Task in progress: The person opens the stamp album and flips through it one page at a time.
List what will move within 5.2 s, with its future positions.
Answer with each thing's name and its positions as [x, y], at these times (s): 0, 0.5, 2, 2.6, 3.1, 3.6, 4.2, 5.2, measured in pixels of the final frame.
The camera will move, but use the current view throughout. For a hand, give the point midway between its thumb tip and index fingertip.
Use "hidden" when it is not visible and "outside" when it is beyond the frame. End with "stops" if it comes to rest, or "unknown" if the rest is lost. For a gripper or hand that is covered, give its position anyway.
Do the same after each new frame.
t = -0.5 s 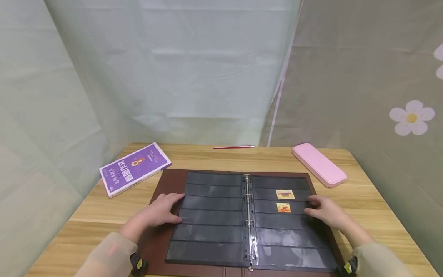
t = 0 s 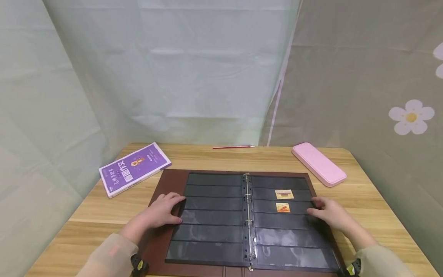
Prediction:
black album page with beige and orange stamps: [289, 221] [290, 220] [292, 210] [287, 204] [276, 201] [269, 200] [250, 200] [231, 200]
left hand: [175, 210] [177, 208] [183, 195] [190, 189] [203, 184] [211, 178] [221, 171] [217, 165]
right hand: [303, 206] [304, 203] [306, 184] [289, 170] [268, 162] [257, 156] [239, 159] [232, 166]

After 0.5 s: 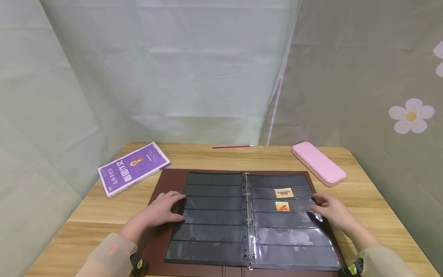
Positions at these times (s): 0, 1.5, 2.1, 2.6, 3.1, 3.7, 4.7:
black album page with beige and orange stamps: [289, 219] [292, 209] [286, 204] [275, 201] [268, 200] [250, 200] [230, 200]
left hand: [177, 208] [183, 195] [189, 189] [202, 184] [210, 178] [220, 171] [216, 165]
right hand: [304, 203] [305, 183] [288, 169] [267, 161] [257, 155] [238, 158] [231, 165]

